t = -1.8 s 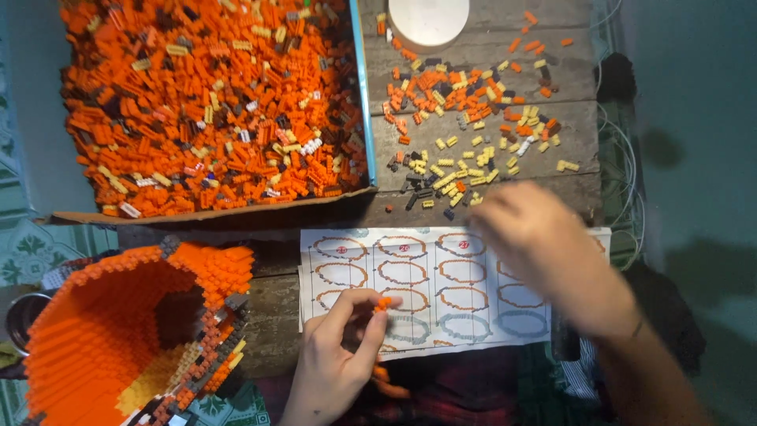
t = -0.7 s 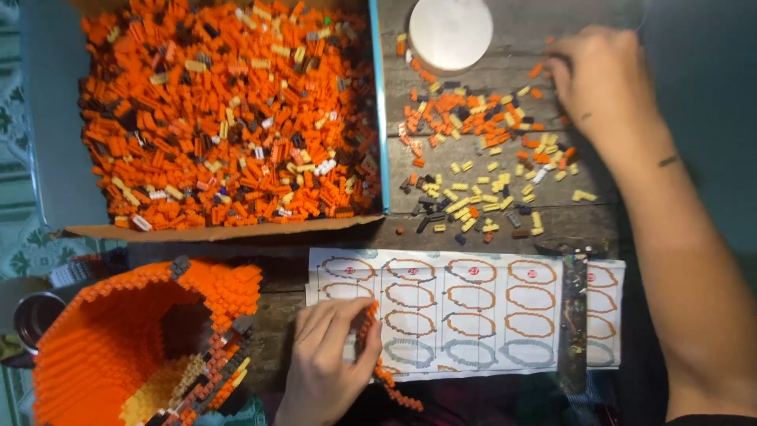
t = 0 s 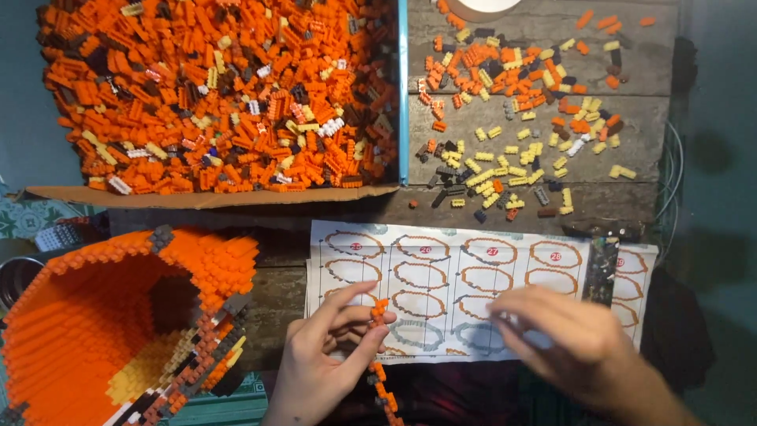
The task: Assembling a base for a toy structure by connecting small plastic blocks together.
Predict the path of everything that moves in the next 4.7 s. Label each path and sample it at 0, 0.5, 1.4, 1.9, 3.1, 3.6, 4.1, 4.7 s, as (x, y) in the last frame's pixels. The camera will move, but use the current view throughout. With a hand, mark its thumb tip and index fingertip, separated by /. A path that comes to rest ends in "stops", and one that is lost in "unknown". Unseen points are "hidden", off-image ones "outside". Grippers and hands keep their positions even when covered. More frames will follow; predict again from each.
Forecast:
strip of connected orange and grey blocks: (376, 372) (372, 376) (372, 380) (371, 379) (393, 374) (396, 371) (398, 366) (402, 358)
tiny orange block: (490, 309) (439, 319) (424, 312) (431, 313) (502, 280) stops
left hand: (386, 332)/(377, 284) (382, 335)/(382, 298) (381, 342)/(385, 298) (381, 342)/(387, 302) (399, 339)/(409, 304) (399, 337)/(410, 304) (398, 330)/(407, 298) (393, 321)/(405, 285)
right hand: (492, 331)/(492, 314) (443, 333)/(442, 323) (428, 323)/(429, 314) (431, 322)/(435, 314) (566, 128)/(564, 118) (597, 72)/(585, 62) (646, 98)/(638, 88) (638, 57)/(630, 55)

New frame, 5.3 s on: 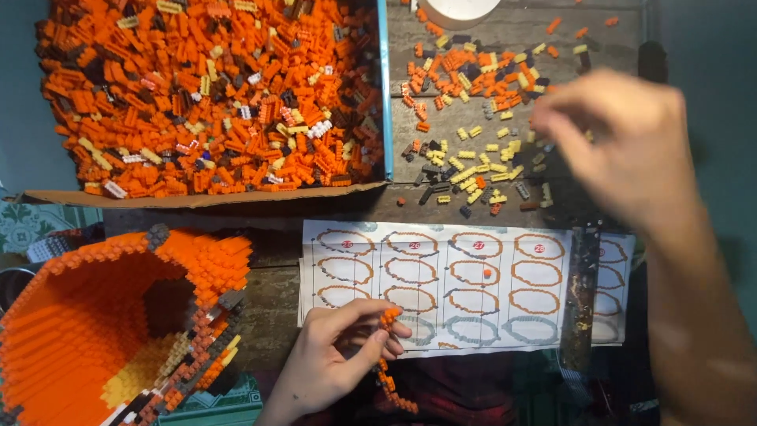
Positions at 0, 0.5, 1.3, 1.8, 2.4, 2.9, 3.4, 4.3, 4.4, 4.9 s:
strip of connected orange and grey blocks: (383, 368) (379, 373) (374, 374) (374, 377) (372, 377) (369, 368) (366, 374) (362, 373) stops
tiny orange block: (486, 273) (486, 273) (486, 273) (486, 273) (486, 273) (486, 273) (486, 274) (436, 303) (424, 305) (403, 309)
tiny orange block: (535, 125) (446, 286) (399, 305) (398, 305) (398, 307) (396, 314) (398, 316) (399, 312) (400, 313) hidden
right hand: (534, 113)/(539, 117) (452, 304)/(449, 286) (406, 311)/(407, 298) (405, 310)/(405, 300) (404, 311)/(404, 300) (403, 321)/(401, 310) (485, 298)/(486, 277) (436, 313)/(438, 300) (425, 318)/(427, 302) (409, 317)/(407, 309)

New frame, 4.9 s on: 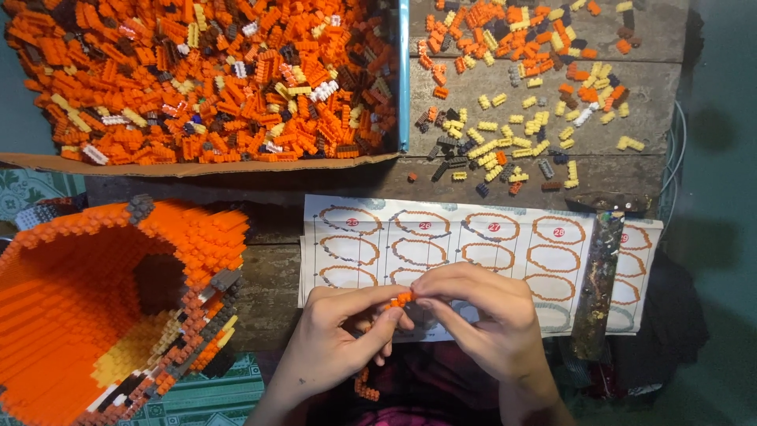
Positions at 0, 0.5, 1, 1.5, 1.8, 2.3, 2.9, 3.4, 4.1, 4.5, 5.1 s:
strip of connected orange and grey blocks: (363, 361) (362, 362) (365, 355) (362, 347) (373, 315) (373, 318) (410, 294) (440, 301) (413, 280) stops
tiny orange block: (413, 293) (409, 294) (407, 294) (403, 299) (406, 306) (407, 312) hidden hidden hidden hidden hidden
left hand: (398, 313)/(417, 293) (399, 312)/(417, 289) (397, 312)/(415, 286) (395, 309)/(413, 296) (398, 313)/(414, 298) (404, 323)/(414, 307) (404, 324)/(405, 309) (373, 393)/(380, 379) (239, 73)/(244, 73) (243, 4)/outside (226, 43)/(243, 37)
right hand: (420, 303)/(418, 294) (417, 300)/(416, 292) (414, 297)/(414, 293) (408, 306)/(412, 298) (413, 311)/(413, 304) (412, 313)/(412, 301) (430, 304)/(424, 299) (440, 243)/(435, 249) outside/(329, 6) outside (307, 23)/(314, 35)

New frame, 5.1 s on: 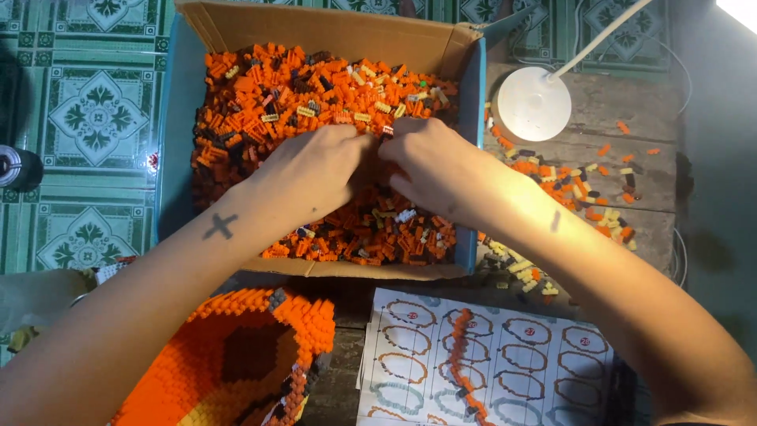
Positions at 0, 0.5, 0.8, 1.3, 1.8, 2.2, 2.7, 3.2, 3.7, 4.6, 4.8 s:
small bunch of orange blocks: hidden (300, 113) hidden hidden hidden (323, 159) (331, 163) (327, 162) (215, 121) hidden hidden
left hand: (336, 174)/(347, 170) (300, 112)/(300, 133) (317, 132)/(294, 159) (319, 175)/(331, 173) (336, 181)/(344, 180) (318, 159)/(323, 161) (325, 157)/(332, 157) (321, 156)/(334, 157) (212, 102)/(219, 122) (286, 172)/(277, 174) (291, 178)/(283, 169)
right hand: (398, 169)/(401, 175) (426, 122)/(416, 118) (378, 149)/(378, 162) (366, 173)/(365, 172) (409, 135)/(405, 136) (413, 128)/(395, 142) (351, 175)/(343, 182) (337, 172)/(331, 182) (355, 138)/(341, 157) (366, 172)/(360, 165) (366, 171)/(358, 164)

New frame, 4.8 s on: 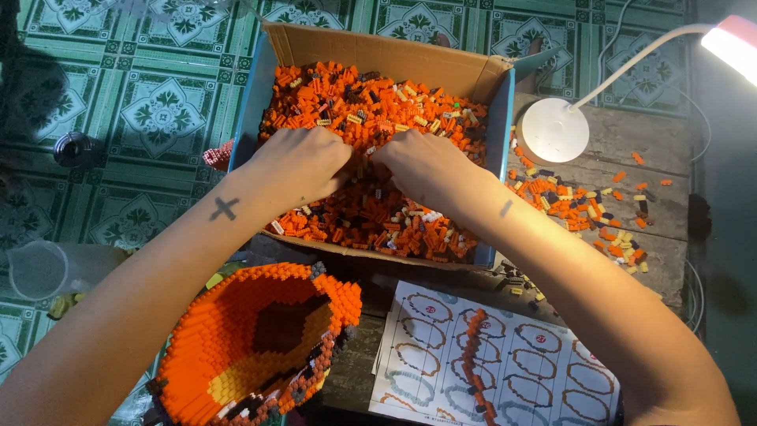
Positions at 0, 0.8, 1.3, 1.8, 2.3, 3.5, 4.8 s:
small bunch of orange blocks: hidden (301, 117) (299, 119) hidden hidden hidden (258, 126)
left hand: (338, 175)/(331, 167) (302, 109)/(307, 129) (310, 94)/(309, 134) (324, 150)/(298, 163) (339, 153)/(316, 163) (316, 169)/(282, 173) (274, 91)/(258, 128)
right hand: (402, 176)/(395, 170) (390, 144)/(389, 162) (362, 125)/(368, 158) (365, 148)/(358, 140) (366, 110)/(372, 138) (366, 115)/(384, 128) (337, 122)/(360, 152)

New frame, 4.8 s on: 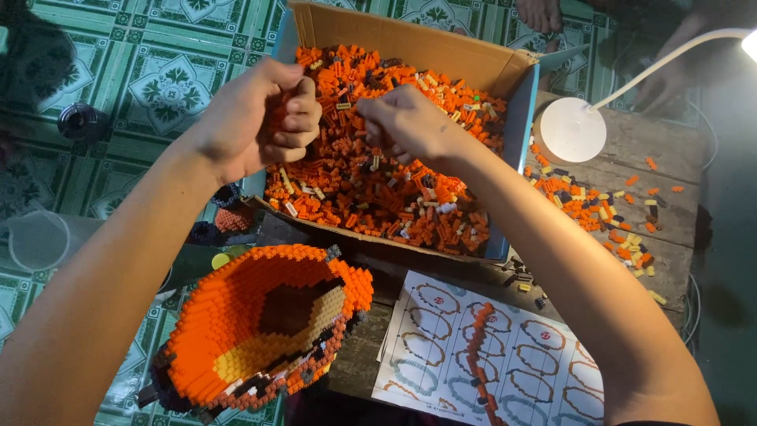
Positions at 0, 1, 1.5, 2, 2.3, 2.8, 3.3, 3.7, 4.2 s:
small bunch of orange blocks: (284, 106) (296, 102) (303, 100) hidden hidden hidden hidden hidden hidden
left hand: (302, 72)/(284, 109) (324, 142)/(307, 162) (326, 69)/(298, 115) (398, 101)/(400, 131) (528, 221)/(522, 221) (545, 204)/(576, 182) (342, 146)/(334, 162) (349, 159)/(345, 163) (353, 147)/(340, 157)
right hand: (359, 110)/(381, 141) (364, 125)/(358, 137) (360, 107)/(388, 142) (414, 107)/(402, 142) (479, 160)/(461, 180) (539, 206)/(541, 250) (576, 265)/(599, 320) (588, 275)/(606, 326) (596, 275)/(612, 324)

